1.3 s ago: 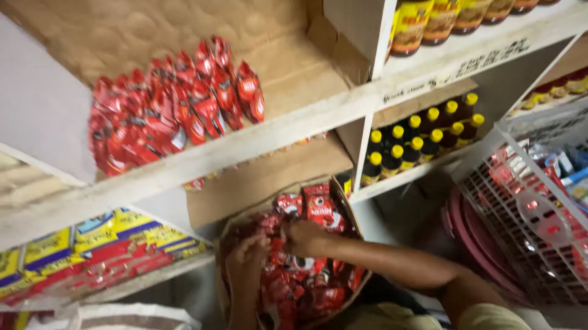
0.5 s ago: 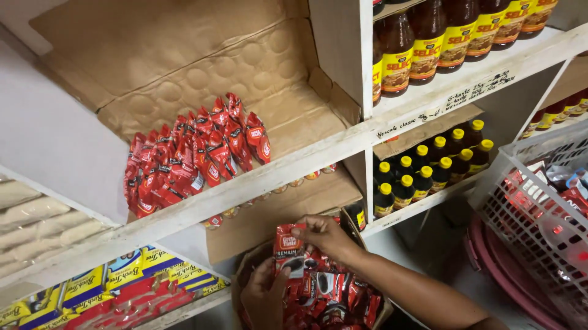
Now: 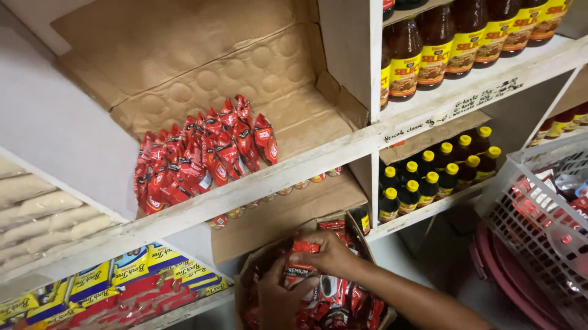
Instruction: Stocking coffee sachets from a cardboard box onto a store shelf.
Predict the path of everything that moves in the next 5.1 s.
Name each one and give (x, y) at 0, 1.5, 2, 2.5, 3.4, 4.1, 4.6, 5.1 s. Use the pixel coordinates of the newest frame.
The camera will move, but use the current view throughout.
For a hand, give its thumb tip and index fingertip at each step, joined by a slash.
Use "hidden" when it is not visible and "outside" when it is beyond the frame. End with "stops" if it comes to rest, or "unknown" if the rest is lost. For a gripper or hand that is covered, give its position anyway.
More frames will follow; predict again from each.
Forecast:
red Great Taste coffee sachet: (301, 266) (318, 218) (323, 202) (302, 109) (280, 83) (259, 103) (254, 105) (255, 107)
left hand: (315, 279)/(300, 255) (288, 249)/(292, 240) (299, 236)/(302, 230) (290, 142)/(289, 139) (285, 99)/(277, 97) (237, 113)/(243, 106) (272, 131)/(258, 110) (266, 133)/(256, 110)
right hand: (293, 258)/(296, 256) (325, 183)/(322, 193) (338, 176)/(333, 182) (313, 104)/(315, 99) (281, 82)/(292, 72) (263, 100)/(273, 95) (259, 101)/(269, 102) (260, 106)/(259, 116)

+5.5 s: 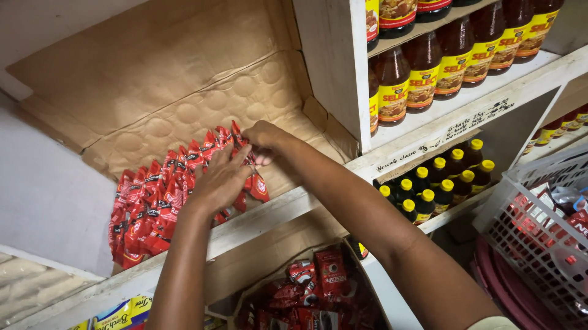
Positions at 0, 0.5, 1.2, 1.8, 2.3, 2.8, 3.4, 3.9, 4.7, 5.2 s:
red Great Taste coffee sachet: hidden hidden (284, 281) (293, 285) (293, 284) (309, 298) (308, 302) (310, 293) (317, 292) (323, 295)
left hand: (250, 169)/(245, 144) (227, 150)/(214, 126) (228, 313)/(226, 290) (282, 289)/(282, 284) (309, 300)/(280, 269) (322, 310)/(305, 290) (314, 325)/(298, 302) (299, 315)/(290, 305) (311, 322)/(301, 325) (311, 322)/(297, 298)
right hand: (241, 130)/(249, 151) (244, 111)/(246, 136) (282, 187)/(277, 189) (302, 282)/(295, 268) (303, 272)/(307, 267) (307, 277)/(309, 281) (310, 273)/(318, 269) (324, 257)/(329, 260) (335, 257)/(334, 259) (345, 252)/(343, 256)

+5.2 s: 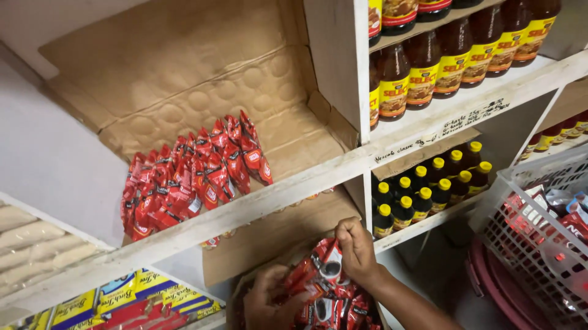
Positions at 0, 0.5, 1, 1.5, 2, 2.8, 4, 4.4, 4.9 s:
red Great Taste coffee sachet: (320, 266) (320, 202) (286, 136) (277, 145) (270, 147) (266, 155) (266, 157) (266, 164) (266, 164)
left hand: (308, 292)/(296, 270) (298, 239)/(292, 236) (285, 157)/(281, 161) (283, 163)/(274, 165) (276, 165)/(267, 163) (307, 205)/(301, 204) (275, 173)/(266, 156) (274, 173)/(261, 157) (270, 172)/(258, 157)
right hand: (343, 228)/(340, 233) (332, 157)/(333, 157) (294, 140)/(293, 120) (285, 152)/(280, 131) (276, 154)/(270, 138) (272, 158)/(266, 144) (272, 155)/(274, 156) (250, 139)/(246, 139) (245, 120)/(233, 140)

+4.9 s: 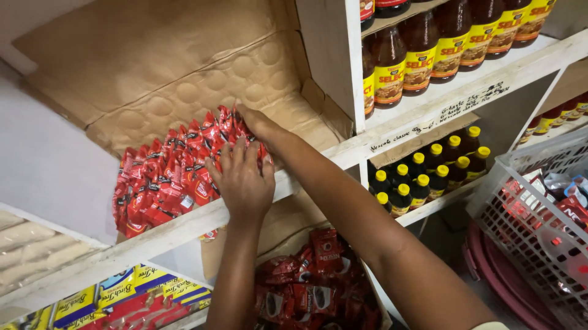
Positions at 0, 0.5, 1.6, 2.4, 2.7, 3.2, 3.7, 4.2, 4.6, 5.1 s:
red Great Taste coffee sachet: hidden hidden hidden hidden hidden hidden (318, 293) (318, 293) (313, 294) (305, 271)
left hand: (266, 158)/(253, 142) (266, 158)/(254, 144) (262, 158)/(249, 146) (262, 174)/(241, 155) (252, 192)/(234, 175) (230, 232)/(215, 216) (286, 253)/(282, 249) (305, 245)/(301, 241) (282, 260)/(281, 255) (281, 271)/(278, 260)
right hand: (238, 101)/(225, 122) (239, 94)/(222, 118) (234, 97)/(224, 120) (244, 84)/(231, 109) (248, 84)/(244, 105) (265, 80)/(261, 87) (275, 236)/(275, 233) (335, 261)/(328, 252) (330, 288)/(331, 280) (325, 273)/(327, 268)

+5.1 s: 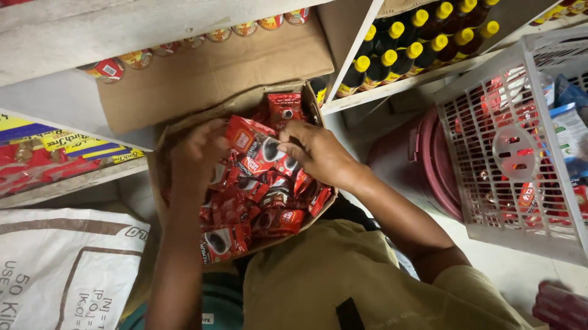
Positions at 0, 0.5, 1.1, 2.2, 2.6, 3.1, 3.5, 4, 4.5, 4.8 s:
red Great Taste coffee sachet: (256, 143) (262, 136) (272, 151) (287, 151) (286, 155) (279, 169) (282, 174) (283, 179) (279, 175) (277, 172)
left hand: (224, 138)/(220, 125) (258, 134)/(246, 128) (279, 164)/(236, 117) (256, 161)/(254, 147) (259, 164)/(256, 155) (285, 185)/(270, 155) (290, 194)/(274, 156) (295, 201)/(275, 160) (287, 203)/(266, 160) (289, 198)/(270, 159)
right hand: (281, 150)/(285, 144) (278, 126)/(273, 123) (287, 137)/(302, 130) (315, 121)/(315, 123) (308, 128)/(309, 130) (292, 141)/(295, 141) (281, 152)/(295, 152) (284, 151)/(300, 154) (293, 137)/(294, 133) (279, 157)/(277, 159)

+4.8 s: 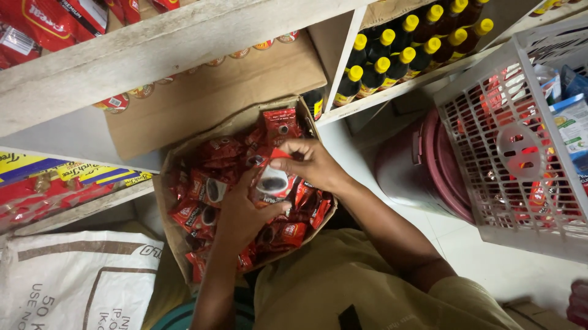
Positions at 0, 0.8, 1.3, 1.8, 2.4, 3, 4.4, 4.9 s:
red Great Taste coffee sachet: (273, 179) (218, 172) (212, 171) (213, 173) (210, 178) stops
red and white coffee sachet: hidden hidden hidden hidden hidden (261, 159) (271, 173) (275, 174)
left hand: (287, 204)/(266, 167) (212, 174)/(197, 163) (202, 176)/(192, 164) (205, 177)/(193, 167) (206, 180)/(193, 172) (241, 167)/(234, 150) (282, 185)/(269, 165) (264, 179)/(265, 170)
right hand: (274, 164)/(273, 167) (295, 142)/(285, 119) (277, 141)/(259, 130) (282, 145)/(265, 137) (293, 133)/(275, 126) (281, 168)/(280, 167) (274, 160)/(281, 158) (289, 163)/(290, 161)

